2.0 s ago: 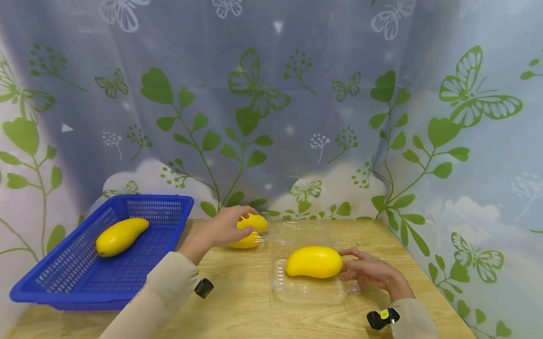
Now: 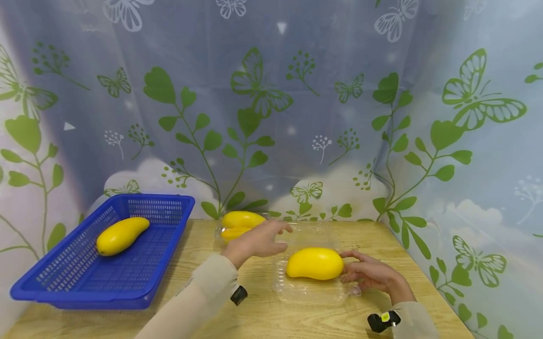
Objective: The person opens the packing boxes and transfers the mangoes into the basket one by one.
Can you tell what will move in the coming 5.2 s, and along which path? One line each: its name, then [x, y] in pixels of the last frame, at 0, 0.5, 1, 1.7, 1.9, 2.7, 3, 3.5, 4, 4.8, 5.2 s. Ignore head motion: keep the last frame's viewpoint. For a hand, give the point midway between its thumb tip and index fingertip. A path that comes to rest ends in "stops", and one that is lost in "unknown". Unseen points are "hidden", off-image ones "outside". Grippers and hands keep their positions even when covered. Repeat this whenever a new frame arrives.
left hand: [290, 236] [295, 237] [301, 240] [306, 241] [308, 241] [312, 246] [314, 247] [317, 253] [321, 256] [324, 260] [324, 261]

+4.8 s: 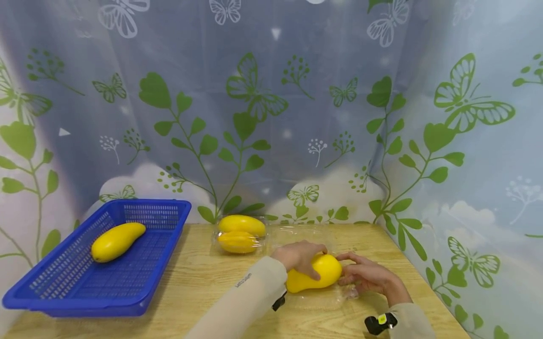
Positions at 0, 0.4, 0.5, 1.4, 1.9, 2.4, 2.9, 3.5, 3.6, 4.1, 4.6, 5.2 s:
yellow mango: [316, 273] [316, 274] [316, 274] [313, 275] [313, 274] [313, 275] [314, 274] [315, 271] [314, 269] [311, 268] [309, 265] [301, 260]
left hand: [321, 262] [321, 263] [321, 263] [319, 263] [318, 263] [319, 263] [320, 262] [320, 259] [319, 258] [316, 256] [313, 252] [304, 245]

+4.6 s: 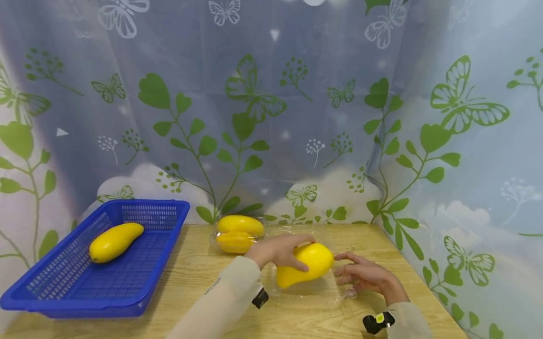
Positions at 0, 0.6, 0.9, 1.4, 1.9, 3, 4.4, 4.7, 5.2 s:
yellow mango: [307, 265] [300, 259] [295, 254] [284, 250] [273, 248] [251, 242] [216, 224] [208, 222] [192, 216]
left hand: [311, 252] [303, 245] [299, 239] [289, 236] [276, 234] [255, 228] [226, 211] [217, 209] [203, 204]

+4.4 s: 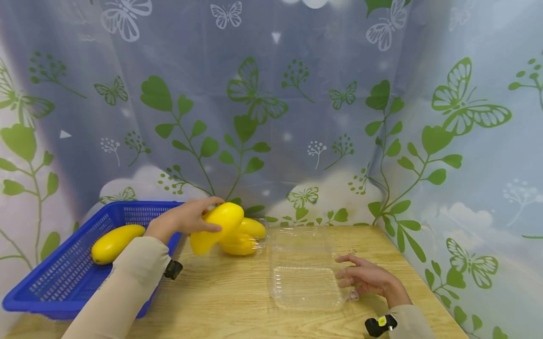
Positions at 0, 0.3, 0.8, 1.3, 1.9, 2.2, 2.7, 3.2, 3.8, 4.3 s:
yellow mango: [218, 226] [209, 224] [194, 218] [174, 218] [158, 224] [154, 229] [152, 233] [152, 237] [154, 243] [153, 243]
left hand: [227, 213] [219, 210] [205, 206] [185, 205] [168, 212] [166, 216] [163, 220] [164, 223] [165, 231] unknown

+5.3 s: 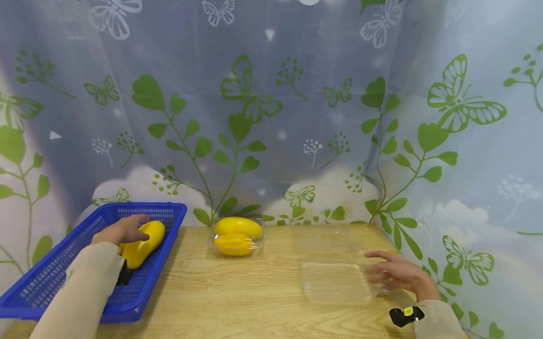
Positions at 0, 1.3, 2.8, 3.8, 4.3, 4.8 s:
open clear plastic clamshell box: [333, 269] [345, 268] stops
closed clear plastic box of yellow fruit: [237, 236] [237, 236] [237, 236] [239, 238] [242, 245] [243, 253]
left hand: [156, 227] [195, 206] [222, 223] [224, 227] [227, 233] [227, 241]

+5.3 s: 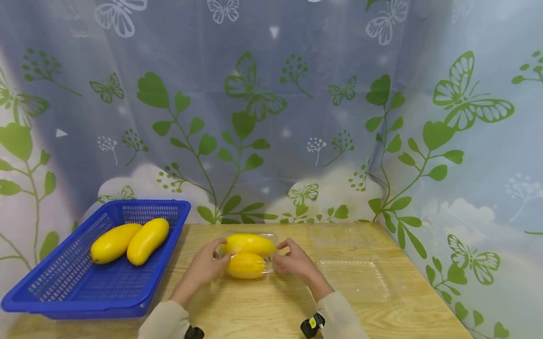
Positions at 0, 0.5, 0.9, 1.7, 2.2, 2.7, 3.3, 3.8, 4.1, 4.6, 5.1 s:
left hand: [232, 244] [234, 247] [234, 250] [234, 251] [235, 251] [234, 251] [235, 255] [235, 254] [234, 256] [237, 258] [238, 259]
right hand: [274, 248] [276, 251] [277, 254] [278, 255] [278, 255] [278, 255] [273, 249] [268, 256] [268, 257] [269, 259] [270, 261]

